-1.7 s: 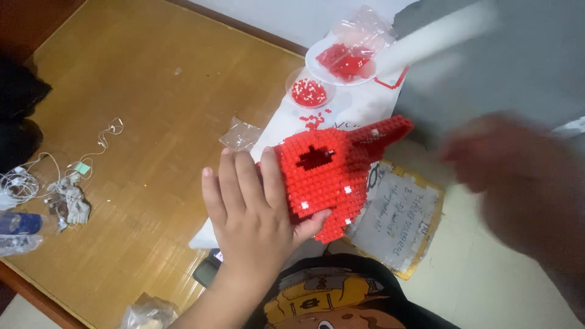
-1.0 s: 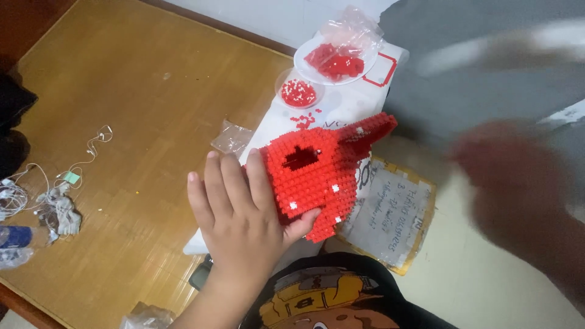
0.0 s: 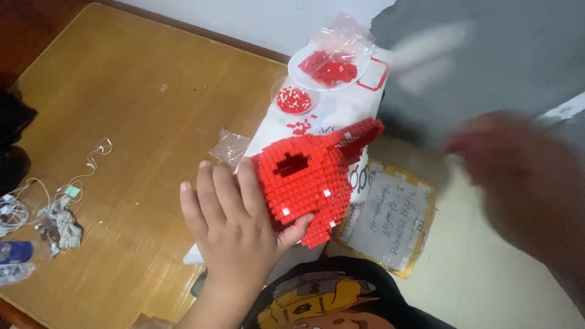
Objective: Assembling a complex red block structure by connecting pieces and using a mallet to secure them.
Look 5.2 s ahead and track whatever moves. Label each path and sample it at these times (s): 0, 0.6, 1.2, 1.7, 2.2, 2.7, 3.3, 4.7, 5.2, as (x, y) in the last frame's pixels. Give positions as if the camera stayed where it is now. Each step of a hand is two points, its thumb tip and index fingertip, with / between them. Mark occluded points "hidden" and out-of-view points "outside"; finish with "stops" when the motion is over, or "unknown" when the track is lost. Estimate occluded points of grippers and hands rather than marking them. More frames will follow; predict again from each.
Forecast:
red block structure: (295, 183) (295, 182) (295, 181) (297, 184) (300, 194) (301, 194) (304, 197) (302, 200) (301, 200)
small white mallet: (439, 69) hidden hidden (443, 123) (440, 129) (396, 147) (431, 143) (346, 155) (354, 158)
left hand: (315, 217)/(244, 166) (315, 217)/(244, 165) (315, 217)/(243, 165) (316, 225)/(243, 175) (321, 237)/(247, 186) (320, 239)/(247, 186) (329, 250)/(253, 182) (327, 249)/(252, 187) (323, 245)/(252, 187)
right hand: (465, 152)/(452, 165) (494, 158)/(465, 169) (482, 169)/(452, 158) (480, 160)/(459, 184) (485, 194)/(476, 209) (472, 192)/(444, 194) (480, 171)/(463, 202) (424, 194)/(401, 196) (441, 202)/(420, 209)

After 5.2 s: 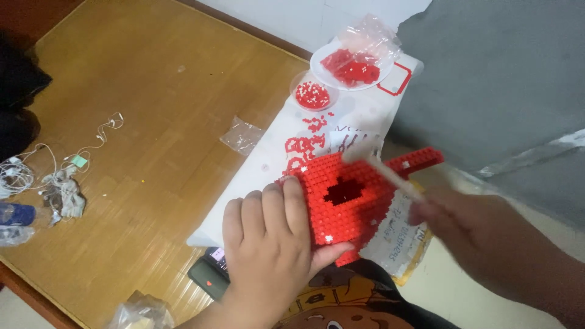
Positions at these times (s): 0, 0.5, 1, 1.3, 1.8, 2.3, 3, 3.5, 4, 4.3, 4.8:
red block structure: (336, 203) (329, 197) (322, 185) (322, 186) (320, 183) (322, 184) (322, 184) (318, 181) (327, 174) (324, 173) (319, 177)
small white mallet: (378, 166) (447, 168) (468, 98) (493, 117) (379, 155) (453, 133) (547, 111) (511, 59) hidden hidden hidden
left hand: (357, 251)/(286, 184) (353, 240)/(283, 172) (349, 218)/(279, 142) (349, 217)/(279, 144) (349, 210)/(279, 143) (349, 214)/(277, 140) (321, 196)/(296, 154) (312, 187)/(293, 147) (324, 187)/(289, 157) (326, 191)/(288, 150) (331, 197)/(294, 144)
right hand: (464, 220)/(441, 224) (484, 193)/(440, 210) (473, 183)/(441, 187) (468, 208)/(434, 199) (447, 201)/(435, 207) (489, 192)/(457, 192) (482, 158)/(469, 173) (556, 69)/(515, 58) (364, 184)/(366, 191) (401, 155)/(399, 164) (419, 174)/(372, 170)

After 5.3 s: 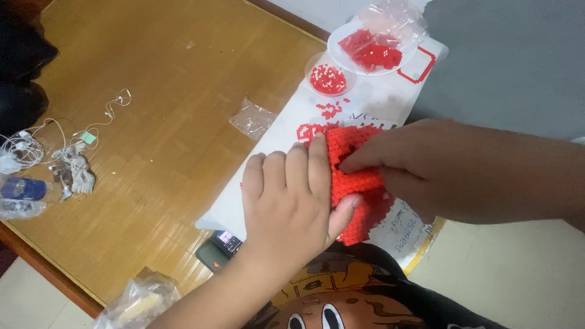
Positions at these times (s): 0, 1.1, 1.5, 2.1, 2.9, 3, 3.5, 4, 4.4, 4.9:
left hand: (359, 196)/(317, 137) (343, 181)/(324, 133) (338, 176)/(325, 133) (349, 188)/(336, 172) (332, 177)/(325, 190) (331, 176)/(326, 189) (332, 177)/(324, 191) (342, 195)/(327, 184) (342, 192)/(331, 175) (341, 189)/(328, 174)
right hand: (392, 168)/(364, 209) (354, 163)/(374, 198) (351, 166)/(349, 188) (356, 169)/(351, 185) (352, 170)/(361, 192) (353, 171)/(363, 192) (355, 174)/(347, 188) (353, 168)/(364, 197) (352, 176)/(351, 184) (347, 174)/(349, 189)

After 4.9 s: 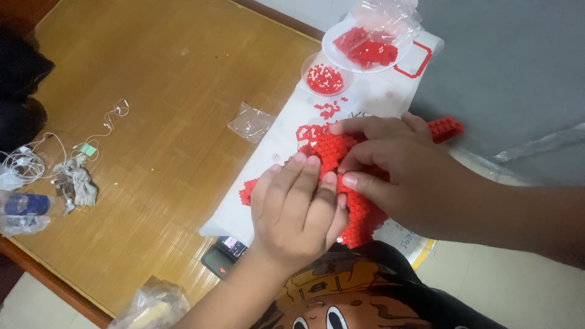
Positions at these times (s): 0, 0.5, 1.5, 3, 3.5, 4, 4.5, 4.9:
left hand: (344, 194)/(330, 179) (333, 177)/(326, 191) (337, 183)/(330, 190) (340, 193)/(328, 184) (333, 183)/(329, 183) (337, 192)/(334, 179) (333, 182)/(336, 186) (338, 190)/(330, 177)
right hand: (350, 177)/(352, 191) (354, 175)/(355, 195) (354, 167)/(349, 190) (358, 169)/(351, 184) (359, 172)/(349, 183) (359, 172)/(351, 182) (359, 171)/(350, 179) (357, 169)/(355, 184)

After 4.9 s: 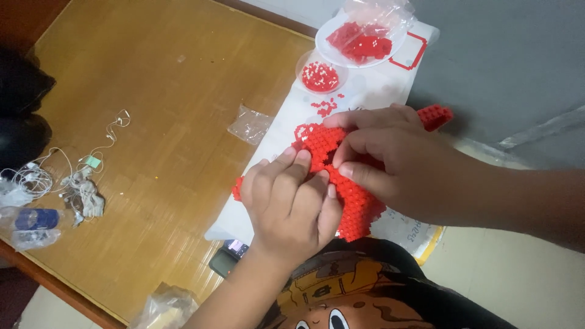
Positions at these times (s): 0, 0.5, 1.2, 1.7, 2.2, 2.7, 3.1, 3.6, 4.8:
left hand: (330, 188)/(322, 177) (346, 192)/(338, 187) (349, 199)/(325, 173) (348, 198)/(329, 166) (347, 197)/(329, 166) (347, 197)/(330, 168) (345, 199)/(323, 170) (345, 199)/(317, 172) (347, 197)/(339, 164)
right hand: (349, 167)/(349, 182) (349, 168)/(348, 180) (352, 161)/(340, 169) (348, 167)/(339, 173) (347, 167)/(339, 174) (346, 165)/(345, 180) (346, 164)/(348, 183) (366, 151)/(336, 163) (362, 162)/(360, 172)

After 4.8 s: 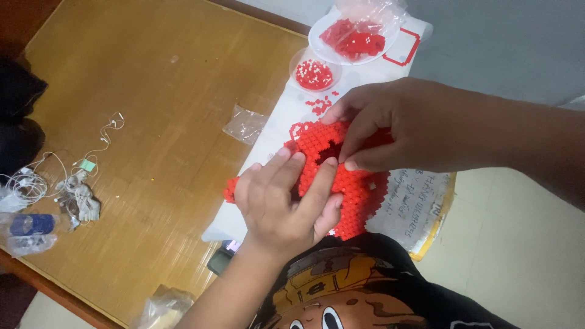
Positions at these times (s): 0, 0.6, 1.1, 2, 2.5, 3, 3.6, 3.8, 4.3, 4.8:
red block structure: (324, 179) (332, 180) (355, 172) (359, 151) (349, 170) (335, 180) (339, 174) (338, 175) (340, 174) (336, 186)
small white mallet: hidden hidden hidden hidden (478, 88) (439, 123) (395, 134) (437, 111) (475, 62) (417, 152)
left hand: (338, 197)/(329, 165) (332, 193)/(313, 150) (411, 169)/(365, 103) (410, 171)/(336, 109) (409, 178)/(334, 126) (403, 177)/(332, 128) (407, 174)/(335, 128) (405, 174)/(335, 129) (409, 174)/(335, 128) (378, 202)/(273, 142)
right hand: (353, 162)/(351, 172) (519, 144)/(505, 142) (412, 209)/(409, 213) (346, 158)/(346, 165) (473, 130)/(463, 129) (503, 169)/(490, 158) (483, 171)/(461, 154) (481, 167)/(472, 161) (488, 155)/(471, 144) (481, 195)/(459, 187)

